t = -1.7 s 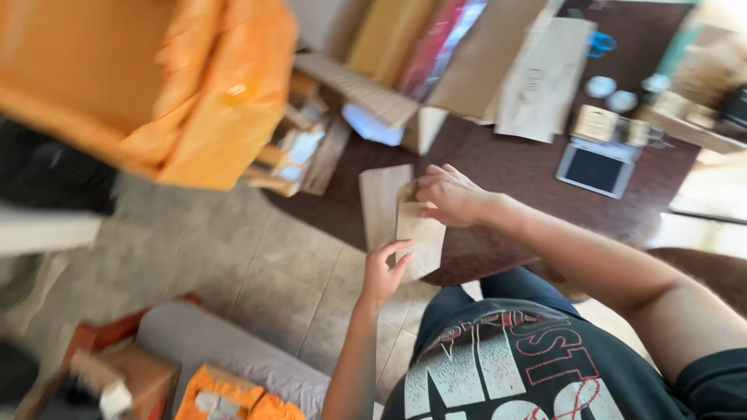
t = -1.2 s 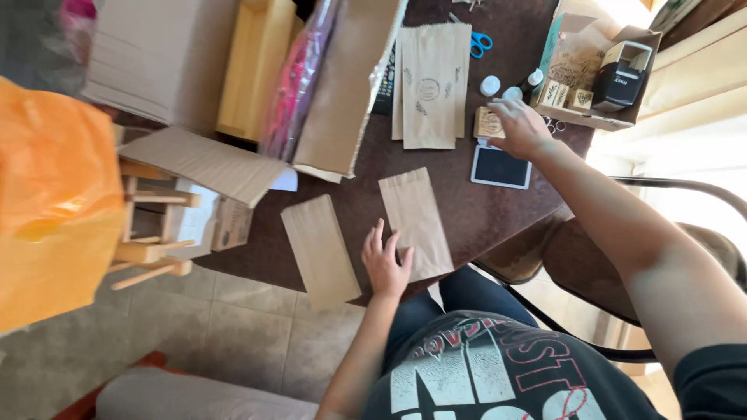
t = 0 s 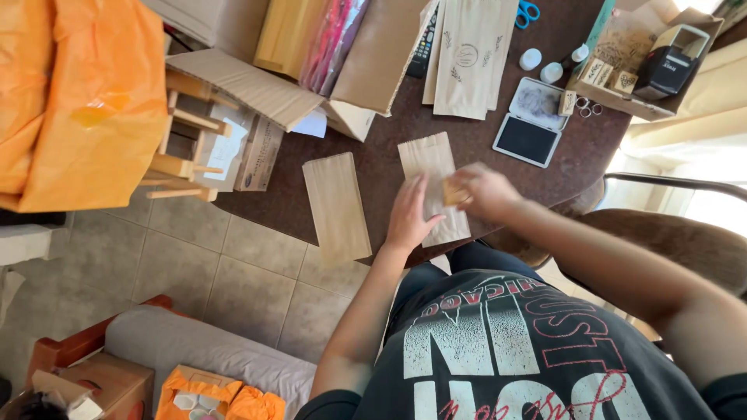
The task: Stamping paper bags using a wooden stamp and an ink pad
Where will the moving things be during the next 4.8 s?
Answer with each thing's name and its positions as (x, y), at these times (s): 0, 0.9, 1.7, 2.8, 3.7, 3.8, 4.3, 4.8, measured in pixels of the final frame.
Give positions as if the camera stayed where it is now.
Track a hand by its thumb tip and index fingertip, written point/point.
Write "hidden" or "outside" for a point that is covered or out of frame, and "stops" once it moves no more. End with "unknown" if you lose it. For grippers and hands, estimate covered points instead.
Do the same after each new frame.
large square wooden stamp: (454, 190) (437, 185) (531, 97) stops
small wooden stamp: (567, 103) (567, 103) (568, 102) (409, 176) (542, 137) (524, 146) (453, 188) (553, 105)
left hand: (445, 215)/(427, 171) (435, 214)/(417, 164) (440, 229)/(405, 173) (431, 229)/(395, 178) (439, 247)/(435, 221) stops
right hand: (460, 210)/(456, 186) (438, 203)/(438, 183) (562, 110)/(574, 108) (414, 186)/(410, 184) (536, 148)/(544, 139) (527, 156)/(526, 166) (451, 198)/(452, 195) (547, 115)/(553, 111)

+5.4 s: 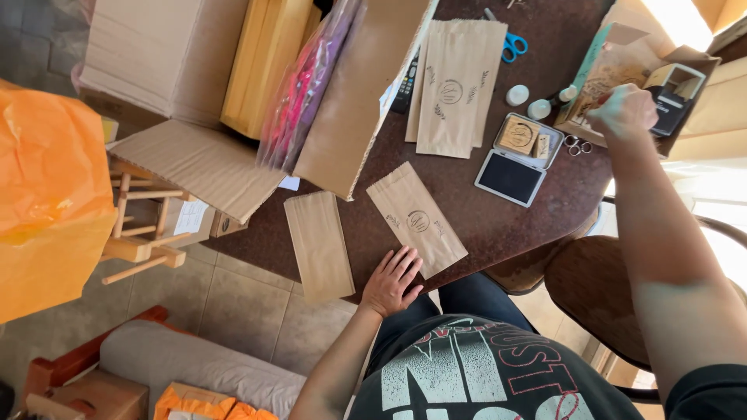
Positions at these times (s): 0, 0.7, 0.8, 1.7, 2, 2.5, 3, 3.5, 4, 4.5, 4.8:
brown paper bag: (417, 219) (417, 219) (417, 219) (417, 219) (417, 219) (417, 219) (417, 219) (417, 219) (415, 220) (446, 191) (460, 88)
small wooden stamp: (595, 117) (554, 167) (521, 172) (425, 207) (482, 182) (508, 172) (406, 249) (527, 184) stops
left hand: (422, 285)/(423, 260) (420, 287)/(421, 261) (421, 287)/(422, 259) (419, 291)/(418, 264) (418, 291)/(418, 264) (421, 304)/(429, 280) (423, 306)/(426, 285) (420, 303)/(430, 281) (421, 301)/(431, 280) (388, 303)/(388, 279) (340, 309)/(328, 272)
right hand: (587, 115)/(598, 105) (577, 163)/(584, 166) (523, 178)/(524, 164) (425, 213)/(425, 212) (477, 188)/(479, 188) (506, 185)/(506, 182) (412, 254)/(407, 251) (525, 189)/(532, 186) (457, 253)/(467, 247) (489, 229)/(489, 232) (482, 136)/(488, 136)

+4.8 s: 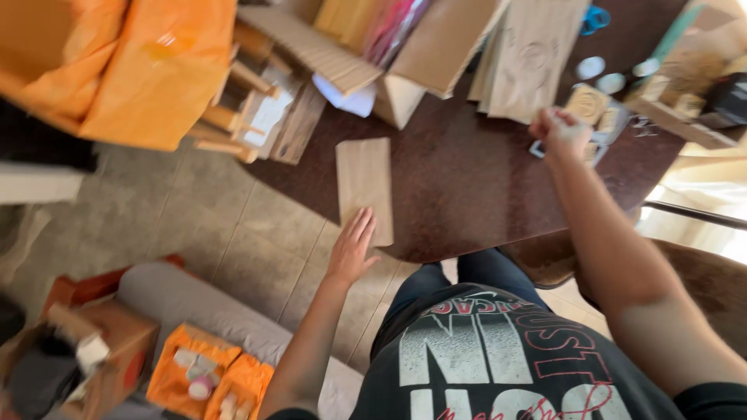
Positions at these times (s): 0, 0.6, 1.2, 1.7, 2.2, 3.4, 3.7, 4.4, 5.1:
brown paper bag: (364, 191) (365, 194) (435, 195) (461, 188) stops
large square wooden stamp: (586, 105) (586, 105) (586, 105) (586, 105) (586, 105) (487, 187) (456, 194) (462, 189) (579, 101)
small wooden stamp: (587, 155) (587, 155) (587, 155) (590, 149) (609, 120) (617, 120) stops
left hand: (378, 258)/(375, 217) (382, 248)/(371, 218) (428, 224)/(425, 213) (453, 216)/(448, 200) (451, 217)/(446, 194) (455, 221)/(443, 176) (451, 212)/(452, 168) (453, 218)/(441, 166) (450, 222)/(438, 191)
right hand: (545, 109)/(550, 110) (363, 167)/(361, 146) (483, 167)/(487, 150) (592, 157)/(602, 158) (598, 119)/(611, 104) (493, 197)/(487, 172) (456, 213)/(453, 188) (466, 204)/(463, 180) (604, 131)/(620, 105)

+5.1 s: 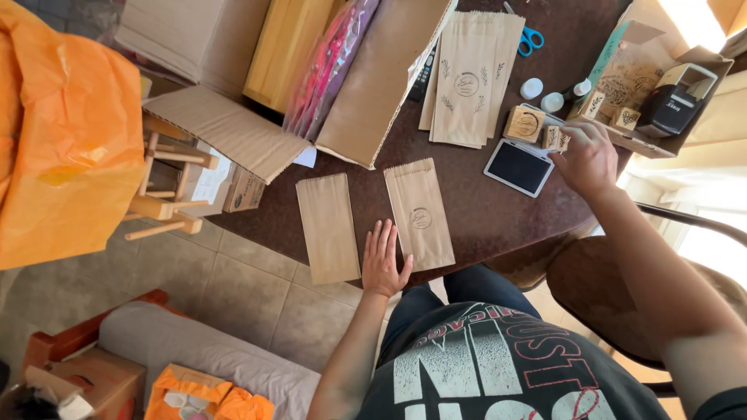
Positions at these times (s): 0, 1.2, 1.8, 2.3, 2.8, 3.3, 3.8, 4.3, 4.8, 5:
small wooden stamp: (552, 138) (406, 217) (409, 207) (513, 167) (435, 228) (515, 173) (536, 135) stops
small wooden stamp: (564, 141) (564, 141) (564, 141) (564, 141) (564, 141) (564, 141) (555, 142) (515, 168) (476, 183) (432, 205)
left hand: (410, 256)/(395, 227) (427, 294)/(431, 263) (425, 294)/(429, 263) (424, 291)/(433, 265) stops
right hand: (549, 153)/(560, 128) (408, 225)/(408, 221) (414, 214)/(418, 215) (504, 177)/(514, 170) (430, 237)/(435, 232) (504, 184)/(516, 166) (551, 161)/(560, 129) (514, 180)/(519, 163) (477, 193)/(480, 181) (433, 214)/(430, 198)

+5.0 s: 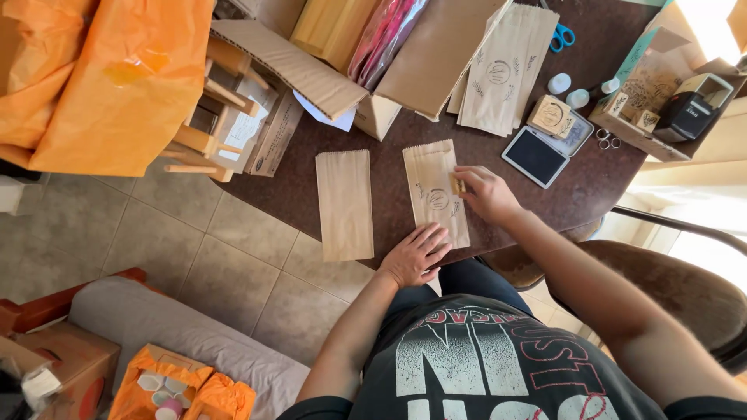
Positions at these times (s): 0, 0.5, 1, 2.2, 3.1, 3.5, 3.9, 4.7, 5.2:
brown paper bag: (437, 196) (437, 196) (437, 196) (437, 196) (436, 195) (484, 166) (501, 64) stops
brown paper bag: (344, 205) (344, 205) (344, 205) (344, 205) (344, 205) (344, 205) (344, 205) (440, 197) (451, 191)
small wooden stamp: (459, 183) (454, 181) (537, 156) (564, 157) (578, 126) stops
left hand: (441, 268)/(453, 246) (442, 270)/(454, 247) (428, 278)/(432, 251) (430, 274)/(433, 248) (430, 273)/(434, 249) (374, 265)/(365, 227) (353, 260)/(347, 222) (453, 250)/(453, 236) (456, 255)/(456, 216)
right hand: (459, 193)/(456, 177) (461, 187)/(459, 180) (533, 169)/(538, 153) (555, 160)/(569, 146) (454, 243)/(461, 239) (525, 219)/(522, 216) (513, 121)/(519, 118) (458, 230)/(463, 221) (538, 129)/(556, 90)

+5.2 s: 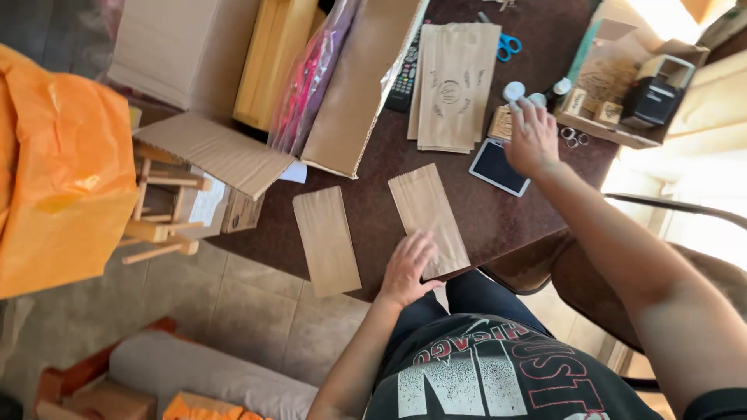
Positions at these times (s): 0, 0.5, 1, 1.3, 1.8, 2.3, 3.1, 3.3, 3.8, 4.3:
large square wooden stamp: (504, 123) (509, 163) (507, 166) (445, 226) (428, 226) (512, 129) (505, 127) stops
small wooden stamp: (527, 135) (527, 135) (527, 135) (527, 135) (527, 135) (522, 146) (515, 163) (508, 171) (429, 214) (407, 224)
left hand: (442, 284)/(435, 247) (439, 277)/(414, 236) (437, 278)/(413, 237) (437, 278)/(409, 238) (438, 281)/(410, 240) (439, 279)/(411, 239) (438, 277)/(410, 237) (438, 279)/(409, 239) (446, 301)/(447, 266) (444, 301)/(448, 267)
right hand: (504, 146)/(512, 108) (507, 184)/(511, 149) (506, 184)/(508, 160) (447, 230)/(439, 213) (438, 241)/(423, 224) (506, 145)/(516, 111) (512, 172)/(519, 154) (503, 178)/(509, 172) (437, 219)/(439, 218) (409, 233)/(414, 233)

